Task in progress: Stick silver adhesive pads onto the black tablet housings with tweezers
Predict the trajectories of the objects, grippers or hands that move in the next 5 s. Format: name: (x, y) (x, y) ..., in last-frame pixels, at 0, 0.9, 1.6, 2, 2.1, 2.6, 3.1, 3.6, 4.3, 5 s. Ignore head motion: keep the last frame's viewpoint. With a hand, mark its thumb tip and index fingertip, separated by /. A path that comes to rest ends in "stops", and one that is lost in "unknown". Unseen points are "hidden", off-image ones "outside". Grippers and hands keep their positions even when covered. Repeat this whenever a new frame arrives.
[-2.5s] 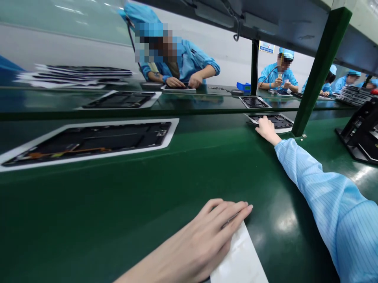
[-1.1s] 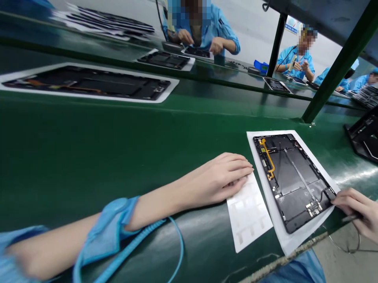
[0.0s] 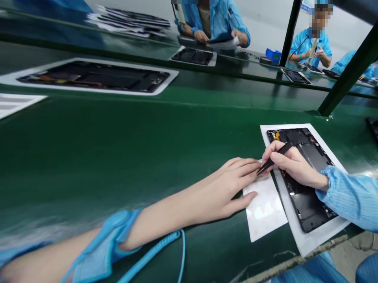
black tweezers: (275, 158) (260, 152) (257, 152) (255, 152) (255, 152) (260, 147) (343, 184) (354, 206) (350, 207) (353, 210)
silver adhesive pad: hidden hidden hidden hidden hidden (247, 178) (301, 198) (308, 206) (305, 209) (305, 210)
left hand: (255, 192)/(267, 175) (256, 187)/(259, 156) (257, 189)/(262, 156) (256, 189)/(258, 157) (255, 189)/(258, 157) (255, 190)/(258, 158) (255, 184)/(265, 161) (279, 208)/(289, 215) stops
right hand: (268, 154)/(265, 160) (245, 158)/(253, 159) (245, 159)/(250, 162) (238, 160)/(247, 162) (237, 160)/(246, 162) (238, 149)/(252, 154) (316, 188)/(324, 193) (332, 196)/(331, 209) (328, 198)/(328, 210) (328, 203)/(331, 216)

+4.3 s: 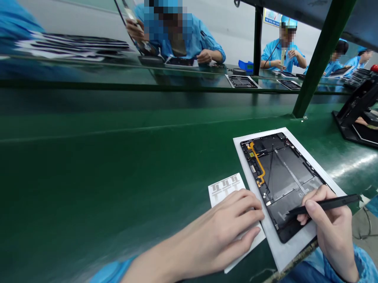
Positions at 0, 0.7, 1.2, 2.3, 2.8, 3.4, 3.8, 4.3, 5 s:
black tweezers: (324, 205) (326, 208) (326, 222) (323, 226) (322, 224) (311, 214) (315, 214) stops
silver adhesive pad: (282, 218) (282, 219) (279, 222) (276, 222) (276, 220) (275, 219) (279, 222) stops
left hand: (254, 223)/(266, 228) (256, 224)/(267, 226) (265, 239)/(278, 238) (261, 234)/(278, 235) (263, 234)/(281, 233) (263, 235)/(280, 238) (253, 226)/(277, 223) (255, 226)/(276, 224) (258, 228)/(276, 225)
right hand: (303, 201)/(305, 213) (304, 206)/(308, 218) (298, 213)/(303, 227) (294, 215)/(297, 231) (292, 217)/(296, 228) (284, 212)/(290, 226) (289, 209)/(298, 229) stops

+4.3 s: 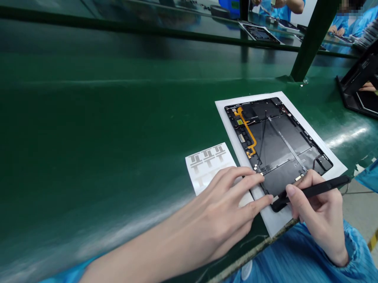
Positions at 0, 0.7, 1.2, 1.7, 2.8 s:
black tweezers: (314, 190) (314, 188) (319, 200) (315, 197) (303, 183)
left hand: (246, 203)/(271, 200) (250, 205)/(271, 200) (250, 207)/(272, 202) (249, 206)/(273, 202) (247, 211)/(268, 210)
right hand: (285, 185)/(294, 207) (286, 183)/(295, 205) (284, 195)/(290, 211) (283, 194)/(288, 209) (278, 193)/(283, 197)

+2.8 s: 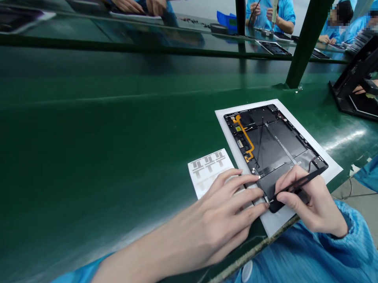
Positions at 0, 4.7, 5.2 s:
black tablet housing on white liner: (274, 152) (94, 54) (96, 58)
left hand: (247, 213)/(267, 211) (165, 94)/(155, 89) (162, 87)/(154, 88)

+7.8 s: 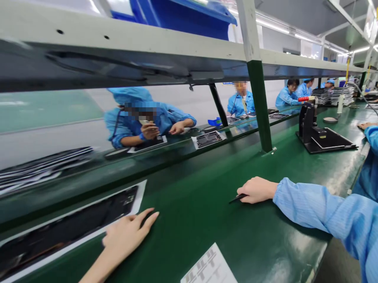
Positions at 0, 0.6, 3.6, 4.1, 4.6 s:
black tweezers: (239, 197) (256, 211) (227, 230) (226, 224) (228, 222)
left hand: (155, 210)/(150, 210) (171, 210)/(165, 207) (198, 182)/(199, 184) unknown
right hand: (240, 202)/(242, 197) (259, 211)/(260, 217) (229, 231)/(231, 226) (224, 228)/(229, 225) (229, 226)/(234, 225)

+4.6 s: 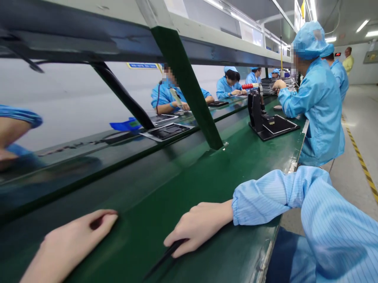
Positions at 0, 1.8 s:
black tweezers: (167, 255) (131, 234)
right hand: (170, 259)/(179, 252) (134, 241)/(137, 233)

